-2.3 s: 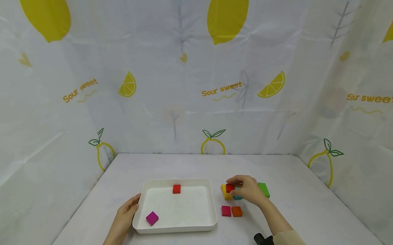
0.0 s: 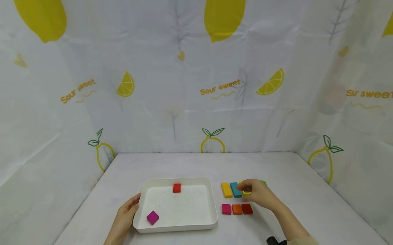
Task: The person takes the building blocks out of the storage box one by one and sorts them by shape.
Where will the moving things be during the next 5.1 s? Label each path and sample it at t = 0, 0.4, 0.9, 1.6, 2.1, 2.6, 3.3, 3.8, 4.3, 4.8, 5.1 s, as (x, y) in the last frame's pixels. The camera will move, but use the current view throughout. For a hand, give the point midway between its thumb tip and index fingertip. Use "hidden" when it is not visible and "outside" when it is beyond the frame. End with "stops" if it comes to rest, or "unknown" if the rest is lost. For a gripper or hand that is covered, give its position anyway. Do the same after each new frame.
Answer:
bright red square block: (177, 188) (177, 188) (177, 188) (177, 188) (177, 188) (176, 188) (176, 190) (176, 190) (177, 190) (183, 185) (197, 182)
right hand: (243, 196) (223, 182) (193, 178) (180, 190) (179, 192) (180, 195) (181, 191) (180, 193) (181, 192) (189, 187) (202, 182)

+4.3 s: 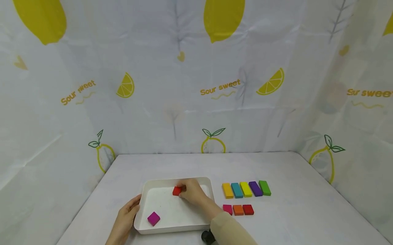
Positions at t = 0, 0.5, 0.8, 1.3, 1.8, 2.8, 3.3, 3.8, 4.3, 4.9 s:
bright red square block: (177, 191) (184, 186) (197, 182) (216, 183) (236, 187) (258, 204) (258, 210) stops
right hand: (182, 193) (190, 187) (203, 183) (222, 184) (242, 188) (265, 205) (264, 210) (264, 211) (251, 197) (212, 186)

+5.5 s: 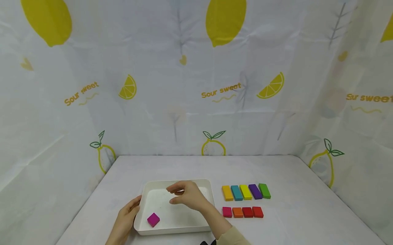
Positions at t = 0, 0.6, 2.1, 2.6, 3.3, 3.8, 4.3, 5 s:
magenta square block: (154, 220) (154, 220) (153, 220) (161, 214) (203, 193) (236, 191) (262, 199) (268, 211)
right hand: (172, 197) (155, 218) (155, 223) (164, 216) (206, 194) (239, 192) (265, 200) (272, 212)

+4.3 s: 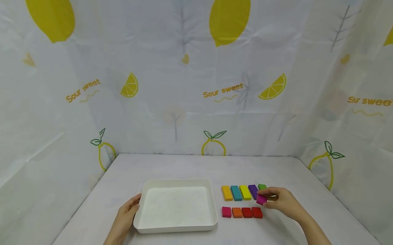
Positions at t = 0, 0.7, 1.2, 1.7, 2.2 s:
magenta square block: (262, 199) (268, 212) stops
right hand: (265, 200) (272, 213) (272, 213) (266, 204) (227, 193)

